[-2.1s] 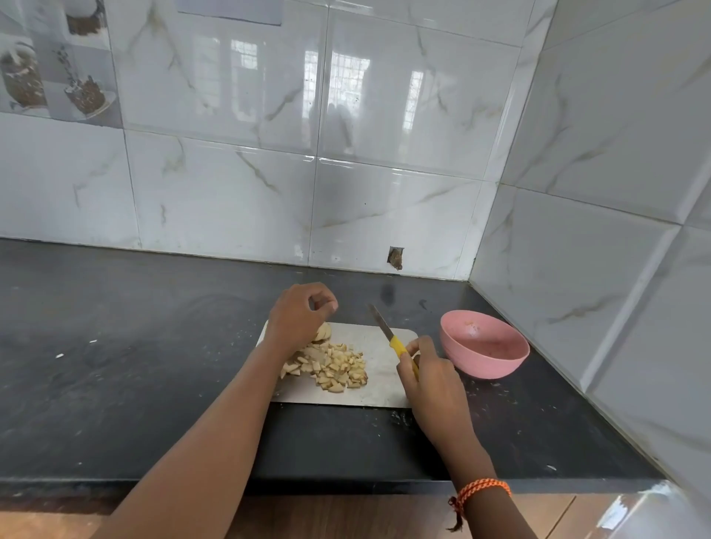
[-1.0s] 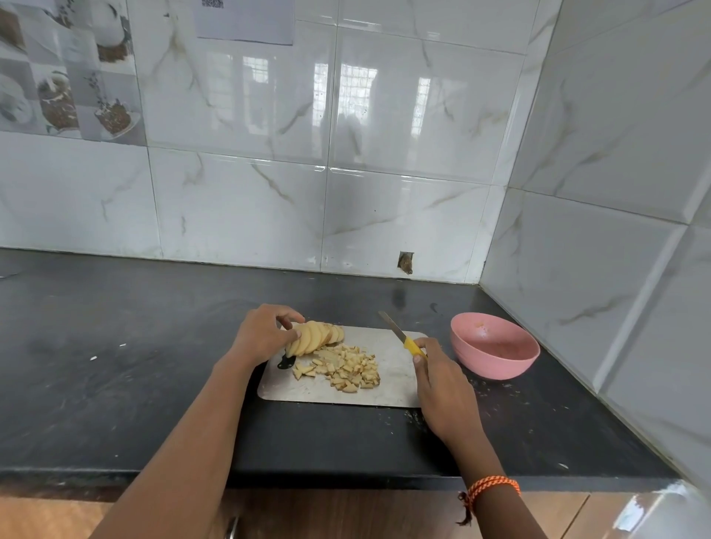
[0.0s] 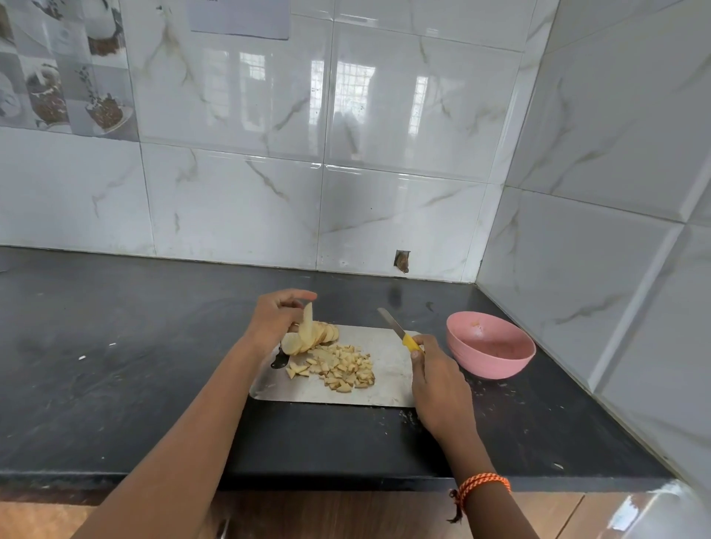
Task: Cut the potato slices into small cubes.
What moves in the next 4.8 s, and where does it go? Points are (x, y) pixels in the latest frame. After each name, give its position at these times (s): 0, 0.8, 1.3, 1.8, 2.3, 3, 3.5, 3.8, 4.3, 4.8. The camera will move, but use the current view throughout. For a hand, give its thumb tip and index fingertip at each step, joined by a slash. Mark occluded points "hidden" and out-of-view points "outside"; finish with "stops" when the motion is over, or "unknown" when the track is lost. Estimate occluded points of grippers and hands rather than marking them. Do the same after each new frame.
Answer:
yellow-handled knife: (404, 337) (432, 330) (426, 330) (425, 332) (428, 330) (428, 331) (431, 352) (419, 376) (422, 395) (413, 379)
narrow potato slice: (308, 318) (393, 354) (391, 353) (390, 348) (402, 352) (402, 356) (405, 356) (401, 359) (406, 360) (399, 357)
left hand: (300, 319)/(315, 299) (379, 346)/(405, 342) (383, 345)/(391, 347) (385, 331)/(391, 341) (401, 341)/(403, 352) (385, 349)/(407, 355) (396, 348)/(397, 353) (404, 353)/(397, 355) (395, 350)/(389, 358) (386, 345)/(383, 351)
right hand: (417, 348)/(413, 343) (444, 343)/(438, 343) (439, 344)/(434, 343) (436, 345)/(431, 343) (441, 343)/(435, 343) (438, 345)/(433, 342) (441, 361)/(435, 348) (428, 392)/(420, 377) (422, 409)/(421, 403) (417, 391)/(411, 373)

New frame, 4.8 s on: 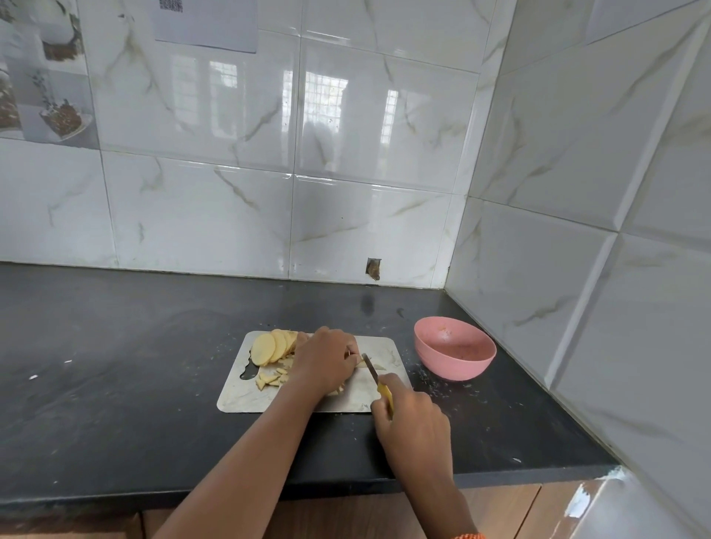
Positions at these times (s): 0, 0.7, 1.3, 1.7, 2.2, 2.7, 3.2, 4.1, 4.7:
yellow-handled knife: (380, 383) (385, 397) (366, 381) (389, 373) (384, 370) (366, 359) (380, 397) (361, 362) (390, 365)
narrow potato slice: (367, 363) (370, 364) (356, 356) (358, 356) (361, 362) (360, 361) (359, 359) stops
left hand: (356, 352)/(353, 358) (358, 357)/(354, 364) (336, 333)/(340, 342) (344, 343)/(348, 345) (359, 354)/(353, 352) (355, 354)/(346, 360) (351, 351)/(339, 359) (346, 353)/(340, 365) (343, 351)/(339, 363)
right hand: (384, 396)/(378, 378) (389, 406)/(388, 395) (375, 387)/(368, 366) (391, 376)/(392, 361) (387, 374)/(383, 359) (375, 372)/(373, 373) (384, 413)/(383, 412) (366, 373)/(364, 367) (395, 375)/(389, 358)

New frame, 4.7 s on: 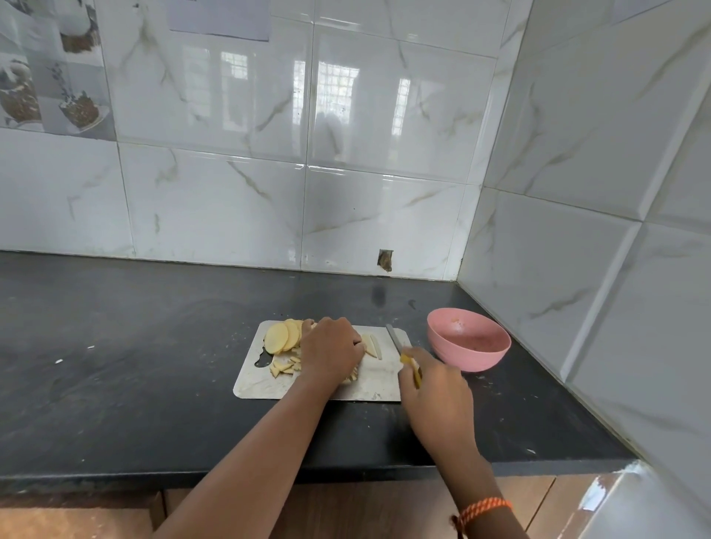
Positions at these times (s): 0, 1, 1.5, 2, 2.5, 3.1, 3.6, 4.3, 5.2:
yellow-handled knife: (403, 355) (405, 351) (395, 358) (403, 370) (388, 354) (388, 370) (379, 354) (381, 370) (369, 359)
left hand: (356, 341)/(352, 353) (375, 341)/(362, 339) (374, 341)/(360, 339) (371, 338)/(359, 343) (363, 339)/(358, 342) (361, 337)/(357, 343) (348, 341)/(349, 347) (355, 336)/(347, 346) (346, 335)/(345, 345)
right hand: (409, 364)/(403, 348) (412, 355)/(406, 349) (400, 360)/(394, 353) (409, 376)/(403, 364) (392, 358)/(386, 345) (391, 378)/(388, 366) (385, 360)/(379, 351) (383, 378)/(381, 369) (373, 364)/(367, 353)

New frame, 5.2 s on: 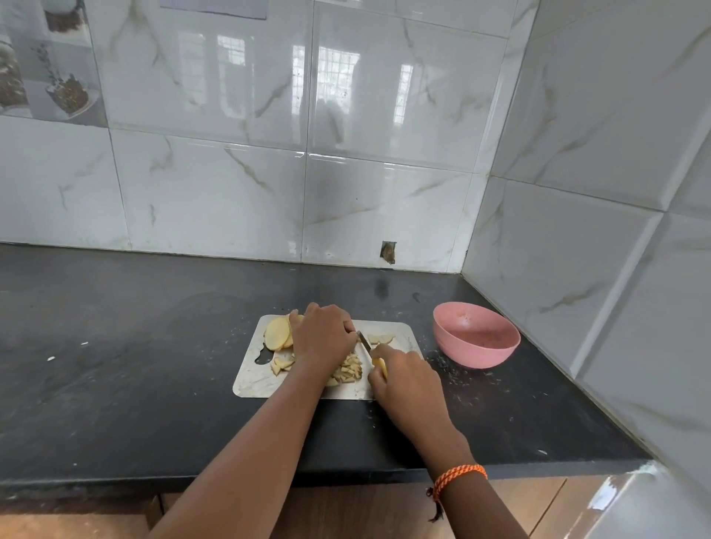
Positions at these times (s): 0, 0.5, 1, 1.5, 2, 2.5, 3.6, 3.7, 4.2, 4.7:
yellow-handled knife: (373, 356) (415, 351) (388, 353) (375, 351) (383, 351) (384, 352) (404, 342) (403, 346) (397, 351) (397, 360)
round potato slice: (277, 333) (277, 333) (277, 333) (277, 333) (276, 333) (276, 328) (377, 344) stops
left hand: (349, 330)/(348, 340) (360, 329)/(366, 335) (322, 324)/(346, 330) (313, 315)/(338, 324) (276, 317)/(280, 319) (275, 309)/(271, 311) (384, 346)/(372, 334) (384, 346)/(373, 329) (376, 344)/(374, 335) (382, 344)/(370, 335)
right hand: (378, 361)/(372, 349) (421, 354)/(417, 339) (396, 360)/(389, 345) (384, 356)/(377, 340) (391, 354)/(383, 341) (390, 354)/(384, 340) (414, 348)/(407, 340) (413, 348)/(406, 341) (399, 355)/(396, 348) (400, 368)/(398, 364)

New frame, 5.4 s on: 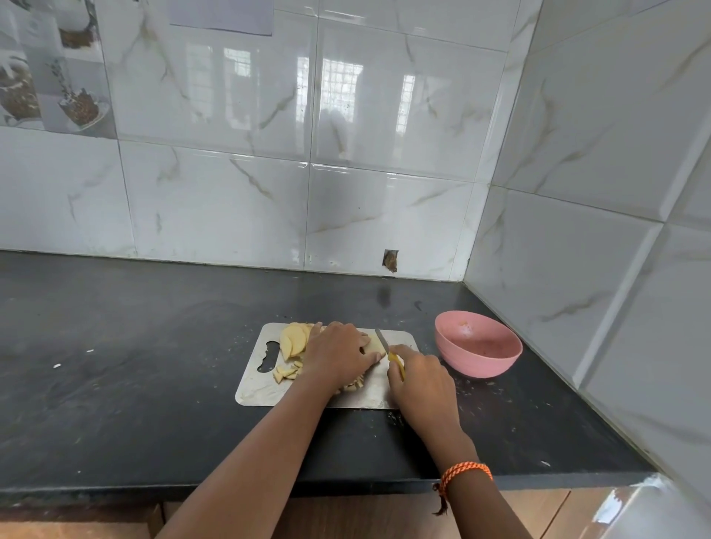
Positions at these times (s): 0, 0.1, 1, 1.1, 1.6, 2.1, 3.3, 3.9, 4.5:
yellow-handled knife: (389, 352) (391, 351) (399, 379) (400, 374) (390, 346) (381, 349) (383, 353) (399, 376) (385, 356)
left hand: (380, 352)/(367, 340) (379, 352)/(367, 340) (374, 348)/(359, 343) (375, 348)/(359, 345) (375, 346)/(361, 349) (373, 347)/(363, 349) (373, 348)/(356, 352) stops
right hand: (394, 359)/(389, 350) (396, 358)/(390, 349) (400, 391)/(399, 384) (401, 386)/(399, 379) (392, 355)/(389, 351) (387, 357)/(385, 354) (390, 364)/(386, 363) (403, 390)/(399, 378) (389, 367)/(388, 368)

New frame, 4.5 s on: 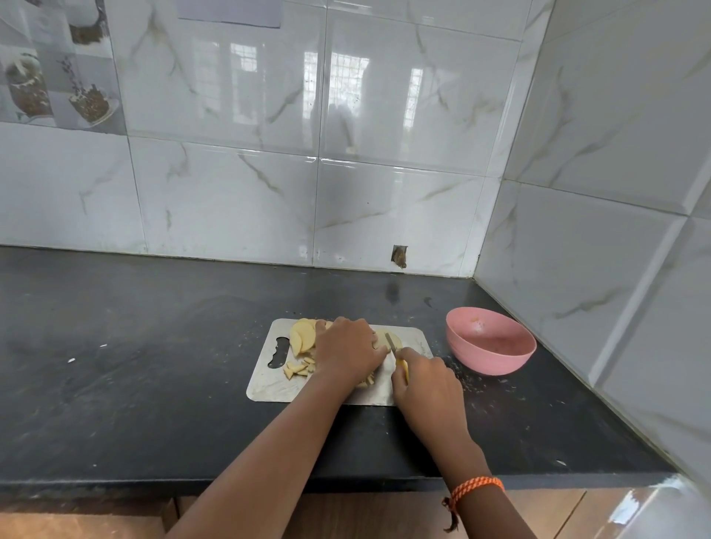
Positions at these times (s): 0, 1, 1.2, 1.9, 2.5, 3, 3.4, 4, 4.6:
yellow-handled knife: (396, 352) (390, 344) (391, 344) (409, 370) (395, 338) (387, 345) (398, 372) (391, 354) (384, 346)
right hand: (401, 364)/(399, 365) (395, 349)/(393, 350) (395, 350)/(391, 350) (414, 383)/(409, 377) (399, 346)/(396, 337) (392, 352)/(388, 349) (402, 379)/(397, 371) (395, 364)/(393, 364) (390, 350)/(388, 349)

